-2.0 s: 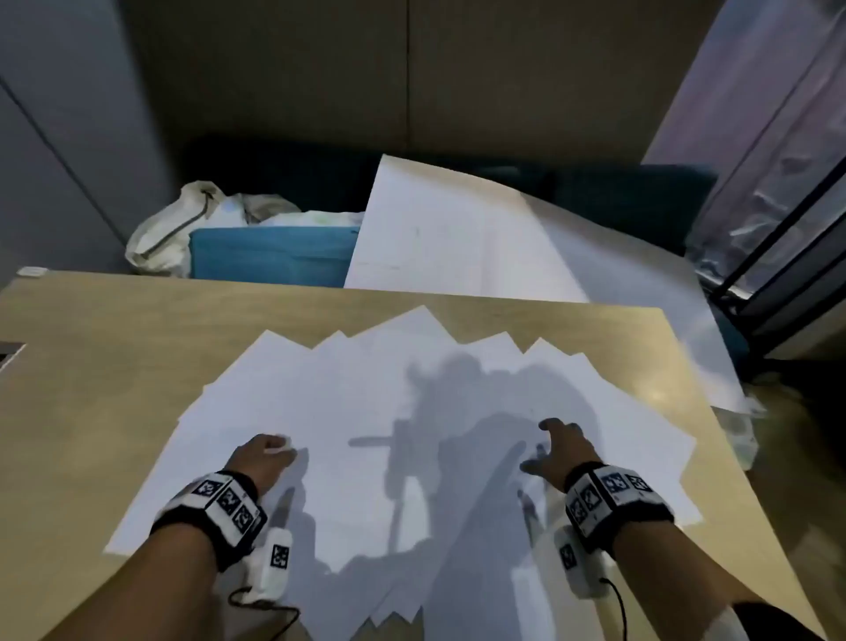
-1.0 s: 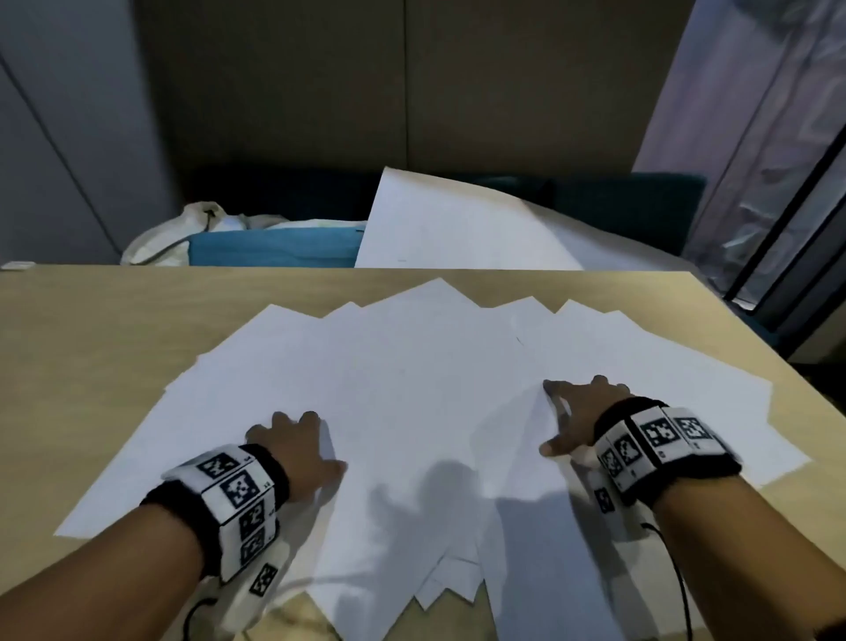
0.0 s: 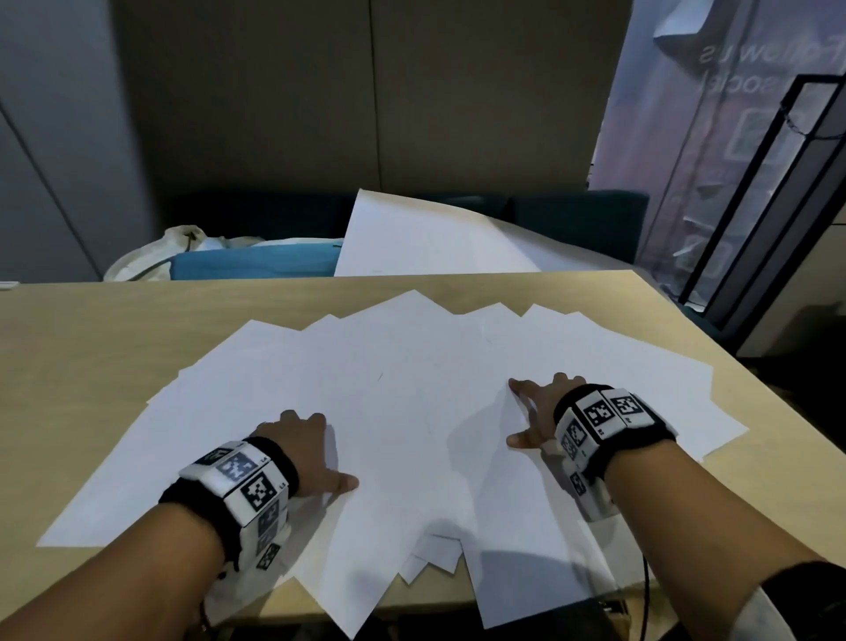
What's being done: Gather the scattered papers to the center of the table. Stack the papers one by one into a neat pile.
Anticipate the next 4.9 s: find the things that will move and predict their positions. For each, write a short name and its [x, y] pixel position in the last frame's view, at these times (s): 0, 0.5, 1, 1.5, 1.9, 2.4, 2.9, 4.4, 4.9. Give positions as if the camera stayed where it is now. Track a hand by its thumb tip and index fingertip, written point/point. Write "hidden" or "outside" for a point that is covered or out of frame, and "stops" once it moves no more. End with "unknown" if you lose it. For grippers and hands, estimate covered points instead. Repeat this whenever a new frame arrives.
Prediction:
stack of white paper sheets: [632, 363] [632, 363] [632, 363] [628, 375] [620, 376] [587, 348] [594, 293] [405, 436] [416, 439]
left hand: [359, 477]/[317, 434] [446, 467]/[421, 433] [450, 478]/[431, 441] [447, 459]/[428, 436] [448, 448]/[429, 436] [443, 440]/[426, 434] [439, 415]/[431, 412] [335, 443]/[324, 413] [345, 455]/[336, 417]
right hand: [504, 442]/[516, 378] [507, 447]/[518, 384] [517, 426]/[530, 380] [635, 381]/[680, 377] [615, 385]/[671, 383] [601, 370]/[618, 364] [625, 274]/[631, 261] [535, 401]/[548, 385] [533, 439]/[574, 424]

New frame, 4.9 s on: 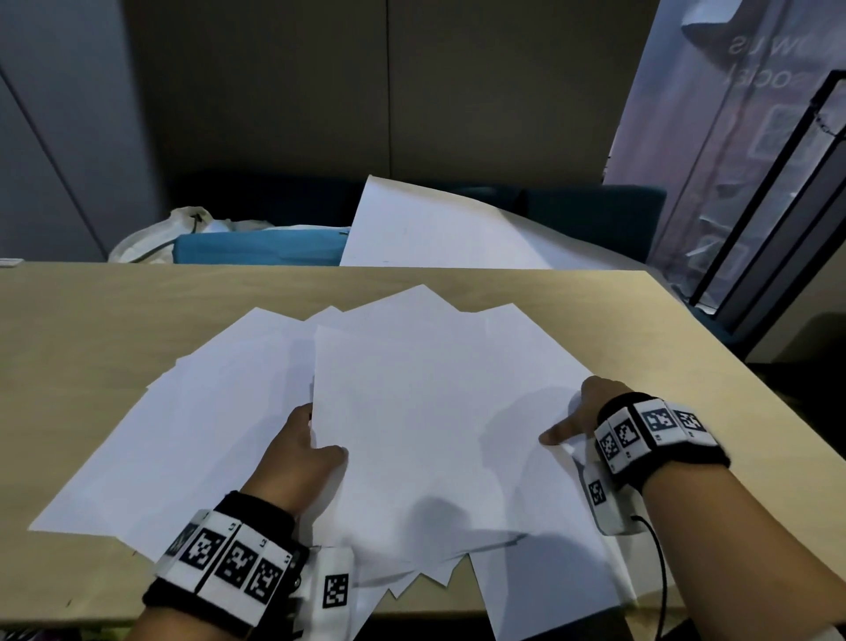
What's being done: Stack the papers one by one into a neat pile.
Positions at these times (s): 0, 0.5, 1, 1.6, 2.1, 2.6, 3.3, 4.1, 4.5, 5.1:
stack of white paper sheets: [416, 436] [425, 437] [397, 449] [387, 471] [414, 451] [417, 451] [418, 449] [411, 455] [399, 461] [385, 511]
white paper sheet: [555, 489] [563, 477] [560, 391] [428, 410] [424, 436] [418, 441] [418, 440] [413, 445] hidden hidden
bunch of white paper sheets: hidden hidden hidden hidden [528, 397] [541, 409] [536, 410] [528, 345] [534, 278] [455, 316]
left hand: [344, 452]/[336, 412] [333, 462]/[344, 416] [339, 470]/[342, 447] [330, 406]/[339, 432] [350, 451]/[338, 441] [345, 452]/[336, 446] [346, 452]/[335, 447] [343, 451]/[335, 445] [343, 455]/[334, 444] [321, 381]/[360, 428]
right hand: [536, 443]/[579, 428] [544, 428]/[587, 416] [599, 334]/[612, 334] [492, 363]/[490, 352] [484, 383]/[508, 366] [521, 396]/[577, 394] [527, 400]/[569, 384] [574, 295]/[574, 294] [603, 183]/[598, 178] [572, 277]/[564, 260]

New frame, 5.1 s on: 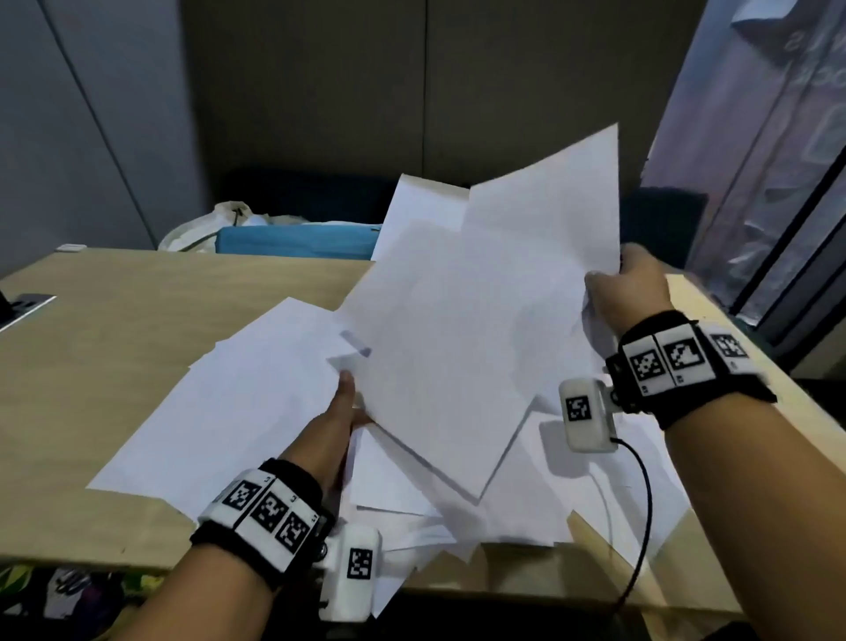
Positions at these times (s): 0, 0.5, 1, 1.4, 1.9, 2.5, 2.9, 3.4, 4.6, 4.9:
stack of white paper sheets: [410, 489] [374, 478] [360, 477] [380, 476] [405, 474] [435, 473] [426, 469] [425, 467] [422, 470] [429, 528]
bunch of white paper sheets: [482, 311] [493, 397] [475, 409] [454, 425] [434, 454] [442, 459] [427, 462] [425, 460] [422, 470] hidden
bunch of white paper sheets: hidden hidden hidden hidden [596, 435] [596, 435] [596, 435] [583, 428] [573, 218] [462, 360]
left hand: [352, 366]/[386, 414] [353, 392]/[354, 432] [347, 398]/[337, 394] [361, 382]/[356, 416] [355, 407]/[354, 413] [365, 418]/[333, 407] [352, 466]/[356, 434] [355, 460]/[348, 429] [354, 445]/[342, 406] [340, 376]/[363, 410]
right hand: [603, 275]/[595, 259] [584, 344]/[580, 334] [572, 350]/[568, 348] [508, 341]/[508, 347] [515, 374]/[510, 391] [515, 422]/[515, 407] [556, 389]/[575, 355] [552, 402]/[598, 395] [616, 169]/[619, 160] [554, 303]/[549, 291]

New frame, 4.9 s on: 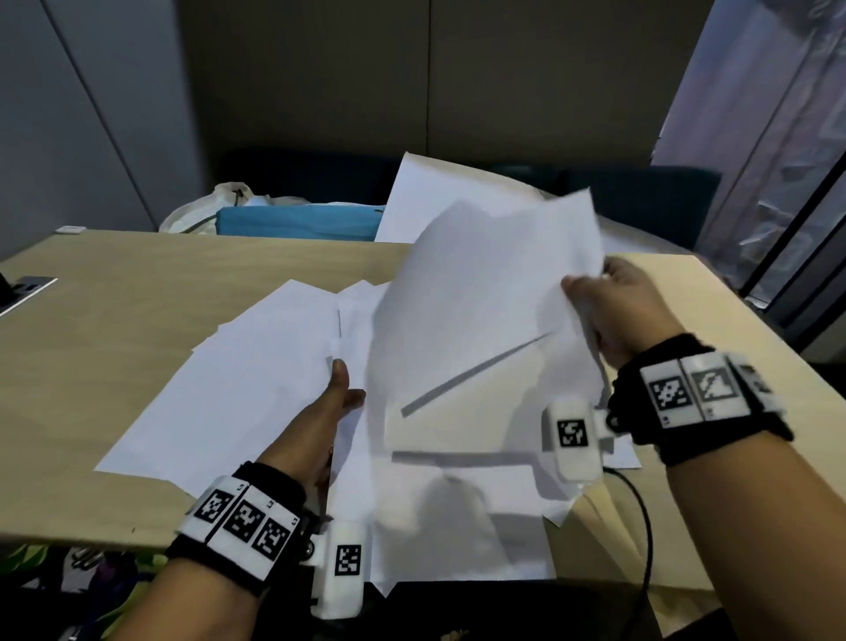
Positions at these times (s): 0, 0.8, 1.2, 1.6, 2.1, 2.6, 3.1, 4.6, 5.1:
stack of white paper sheets: [436, 509] [433, 453] [406, 422] [407, 424] [403, 426] [395, 423] [404, 433] [414, 435] [401, 423]
bunch of white paper sheets: [482, 337] [426, 419] [398, 406] [401, 408] [398, 413] [393, 417] hidden hidden hidden
bunch of white paper sheets: hidden [546, 342] [538, 384] [538, 371] [509, 313] [562, 208] [532, 165] [414, 415] [400, 410]
left hand: [346, 358]/[369, 392] [367, 438]/[342, 395] [354, 435]/[348, 405] [358, 439]/[335, 404] [349, 442]/[341, 414] [362, 443]/[336, 406] [349, 395]/[359, 393] [377, 428]/[359, 400] [338, 442]/[327, 381]
right hand: [566, 283]/[562, 270] [511, 386]/[506, 381] [524, 375]/[577, 375] [547, 358]/[577, 339] [591, 283]/[591, 286] [680, 142]/[667, 136] [672, 162]/[671, 150] [511, 373]/[506, 362] [548, 352]/[564, 334]

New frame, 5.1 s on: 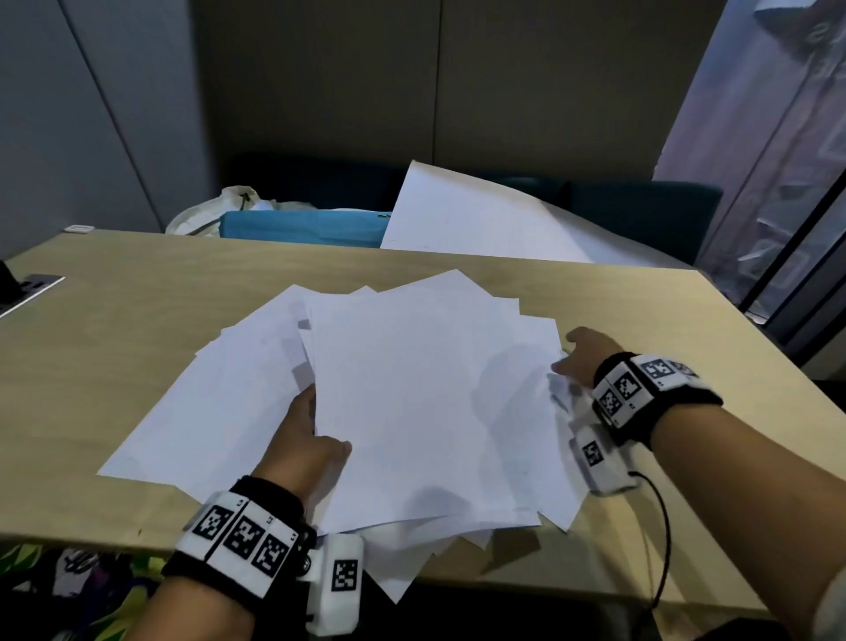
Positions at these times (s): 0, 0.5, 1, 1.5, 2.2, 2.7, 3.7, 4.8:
stack of white paper sheets: [410, 430] [407, 431] [408, 429] [405, 427] [403, 481] [407, 445] [419, 440] [408, 437]
bunch of white paper sheets: [542, 397] [526, 372] [521, 356] [539, 293] [471, 315] [440, 392] [419, 421] [408, 430]
left hand: [346, 448]/[336, 386] [350, 454]/[330, 398] [349, 455]/[332, 399] [341, 454]/[329, 400] [322, 356]/[371, 392] [344, 425]/[357, 411] [341, 433]/[328, 379] [339, 452]/[351, 423]
right hand: [556, 362]/[571, 345] [525, 374]/[558, 368] [540, 352]/[555, 352] [621, 256]/[623, 251] [567, 300]/[566, 275] [551, 364]/[549, 376] [496, 355]/[504, 360] [514, 365]/[558, 370]

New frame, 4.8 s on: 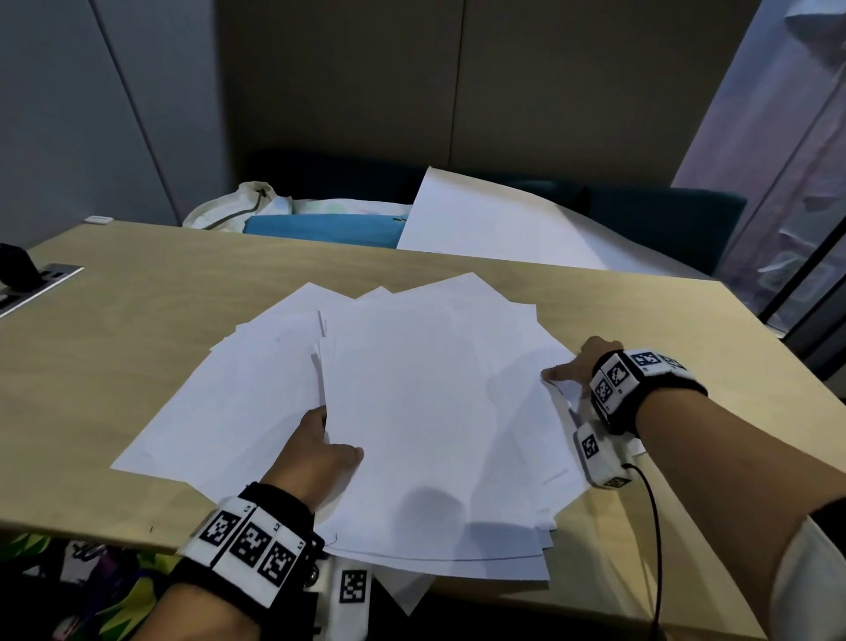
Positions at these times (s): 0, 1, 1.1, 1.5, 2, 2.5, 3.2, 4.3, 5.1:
stack of white paper sheets: [423, 443] [424, 450] [426, 450] [423, 473] [425, 454] [424, 453] [427, 447] [434, 444] [434, 453]
bunch of white paper sheets: [529, 370] [568, 231] [576, 176] [455, 377] [445, 441] [429, 407] [420, 396] [434, 437] [434, 446]
bunch of white paper sheets: hidden hidden hidden hidden [505, 322] [505, 322] [505, 322] [515, 344] [582, 216]
left hand: [353, 456]/[366, 426] [365, 458]/[353, 421] [363, 459]/[342, 398] [348, 385]/[363, 395] [354, 437]/[346, 398] [351, 453]/[364, 414] [350, 437]/[346, 395] [375, 452]/[345, 394] [369, 456]/[360, 393]
right hand: [532, 373]/[577, 380] [653, 209]/[644, 211] [667, 173]/[661, 171] [527, 335]/[526, 338] [511, 449]/[524, 352] [502, 363]/[504, 328] [493, 386]/[503, 371] [533, 383]/[543, 375] [687, 195]/[672, 188]

